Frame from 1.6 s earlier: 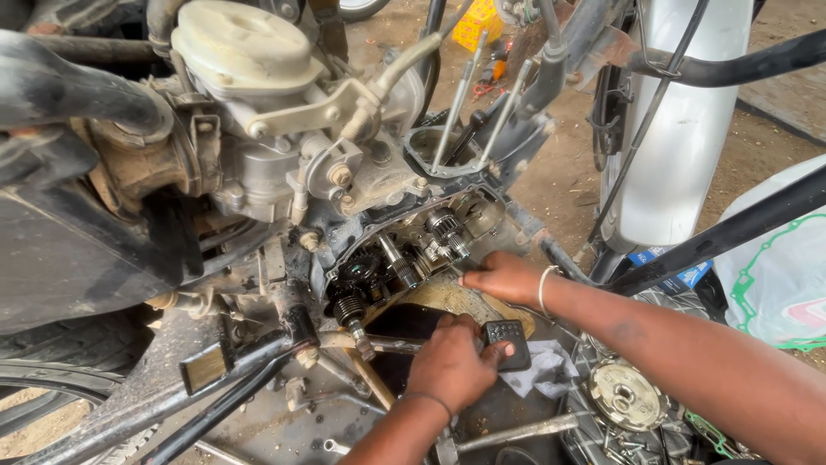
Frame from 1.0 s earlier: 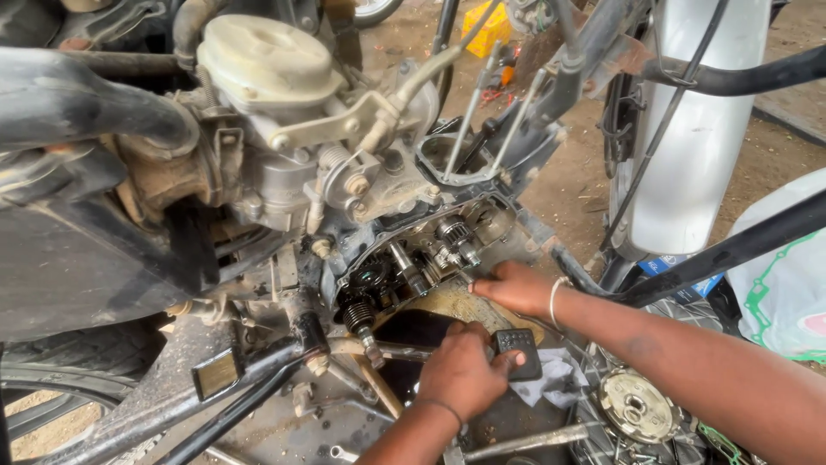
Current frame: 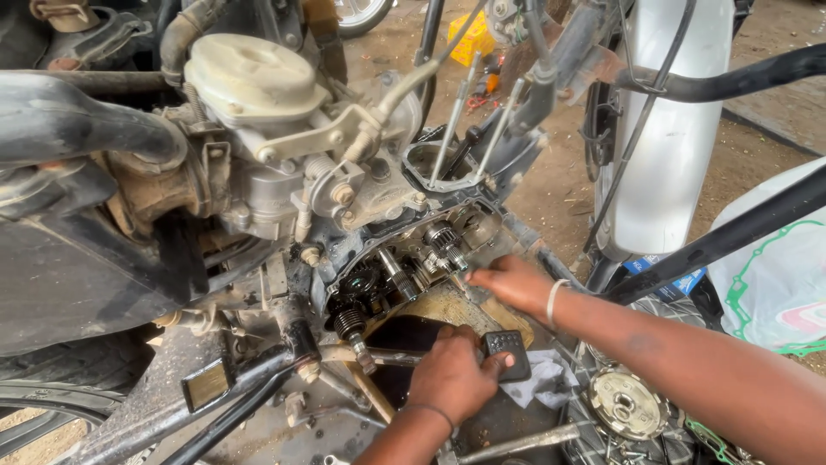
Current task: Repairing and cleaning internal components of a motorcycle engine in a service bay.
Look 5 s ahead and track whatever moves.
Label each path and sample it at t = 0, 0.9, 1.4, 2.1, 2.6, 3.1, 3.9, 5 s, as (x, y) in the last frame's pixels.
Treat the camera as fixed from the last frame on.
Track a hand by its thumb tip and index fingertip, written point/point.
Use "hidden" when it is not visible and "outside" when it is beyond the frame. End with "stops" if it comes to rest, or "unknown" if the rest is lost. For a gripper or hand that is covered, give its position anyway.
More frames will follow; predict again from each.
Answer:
flat metal scraper blade: (460, 280) (475, 275) (454, 283) (455, 281) (455, 281) (489, 271) hidden (567, 360)
left hand: (513, 359)/(475, 357) (513, 361)/(478, 361) (510, 358)/(477, 353) (513, 358)/(476, 351) (511, 358)/(476, 353) (514, 362)/(479, 357) (436, 402)/(431, 364) (421, 414)/(411, 356)
right hand: (465, 279)/(484, 293) (476, 264)/(487, 282) (454, 293)/(474, 308) (458, 291)/(474, 308) (456, 294)/(473, 307) (488, 282)/(504, 284) (549, 333)/(515, 309) (612, 379)/(565, 348)

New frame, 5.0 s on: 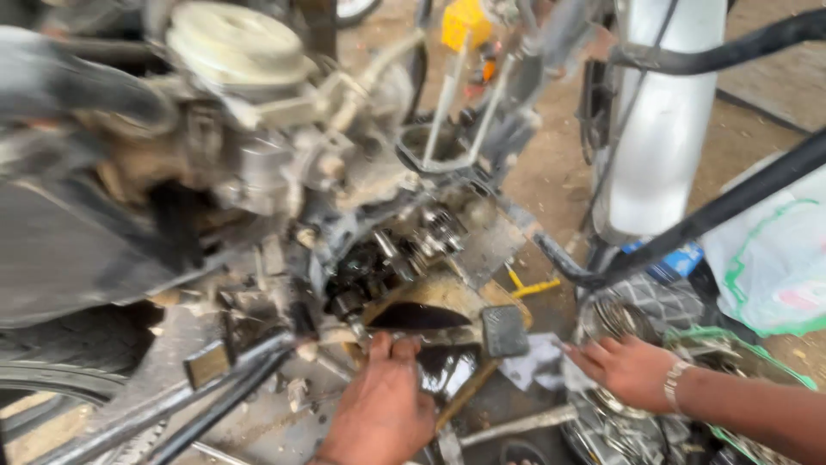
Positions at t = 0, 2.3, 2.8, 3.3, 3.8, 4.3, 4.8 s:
flat metal scraper blade: (565, 347) (558, 326) (521, 321) (479, 314) (431, 307) stops
right hand: (610, 366)/(564, 335) (564, 359)/(556, 351) unknown

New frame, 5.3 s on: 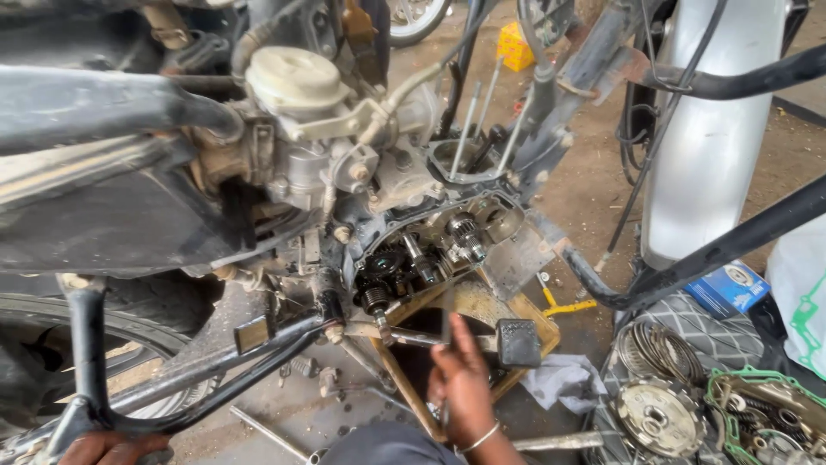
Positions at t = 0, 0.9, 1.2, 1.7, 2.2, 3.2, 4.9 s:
flat metal scraper blade: (447, 320) (456, 316) (432, 328) (431, 322) (433, 317) (456, 319) (465, 316)
left hand: (159, 455)/(157, 440) (153, 457)/(156, 443) (155, 456)/(157, 443) (100, 446)/(104, 435) (148, 448)/(147, 438) (164, 446)/(164, 433) unknown
right hand: (432, 351)/(449, 316) (436, 345)/(461, 307) (423, 361)/(439, 315) (421, 367)/(433, 322) (423, 352)/(437, 310) (438, 353)/(458, 316) (445, 340)/(471, 309)

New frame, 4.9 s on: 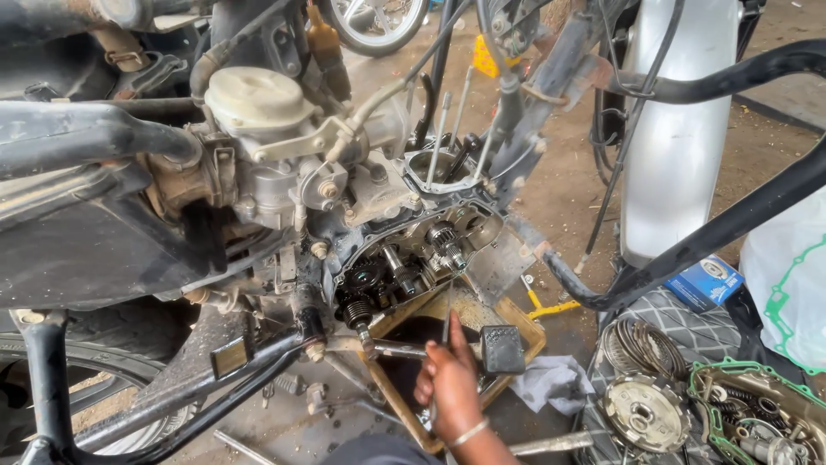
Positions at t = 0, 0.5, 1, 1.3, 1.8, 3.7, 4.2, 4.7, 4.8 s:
flat metal scraper blade: (448, 323) (439, 396) (562, 393) (516, 327) (478, 297) hidden hidden (465, 299) (463, 300)
right hand: (428, 348)/(454, 314) (473, 447)/(455, 403) (573, 440)/(553, 400) (526, 369)/(532, 327) (488, 338)/(483, 311) unknown

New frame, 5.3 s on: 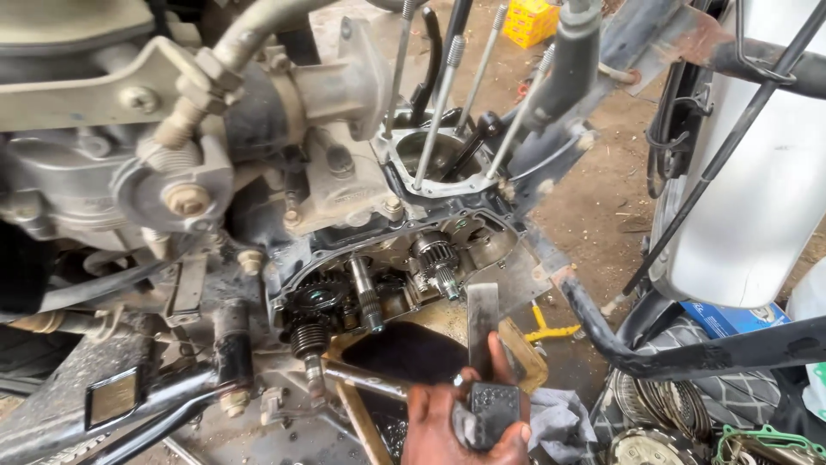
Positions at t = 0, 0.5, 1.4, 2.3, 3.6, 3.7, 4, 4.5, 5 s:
flat metal scraper blade: (483, 323) (457, 344) (418, 375) (460, 346) (437, 350) (447, 364) (438, 342) (436, 350) (485, 318)
left hand: (520, 426)/(464, 400) (511, 425)/(454, 390) (508, 442)/(446, 399) (542, 433)/(524, 432) (532, 413)/(519, 416) (532, 409)/(519, 418) (536, 403)/(522, 420) (537, 404)/(521, 421) (535, 414)/(527, 419)

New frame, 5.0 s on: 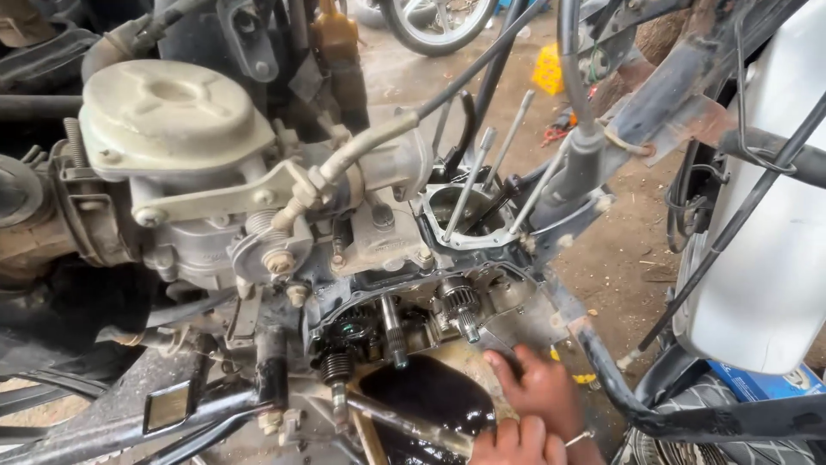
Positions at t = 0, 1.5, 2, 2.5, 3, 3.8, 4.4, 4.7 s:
flat metal scraper blade: (498, 349) (490, 349) (485, 353) (460, 357) (506, 334) (525, 359) (515, 353) (507, 337)
left hand: (541, 443)/(533, 446) (533, 446)/(523, 448) (543, 462)/(528, 453) (549, 464)/(533, 451) (541, 454)/(526, 444) (536, 450)/(521, 454) (541, 444)/(526, 445) (541, 444)/(529, 451)
right hand: (491, 356)/(518, 369) (485, 357)/(512, 354) (485, 361)/(512, 359) (465, 369)/(484, 360) (501, 352)/(510, 357) (523, 372)/(530, 377) (521, 364)/(523, 382) (507, 344)/(502, 362)

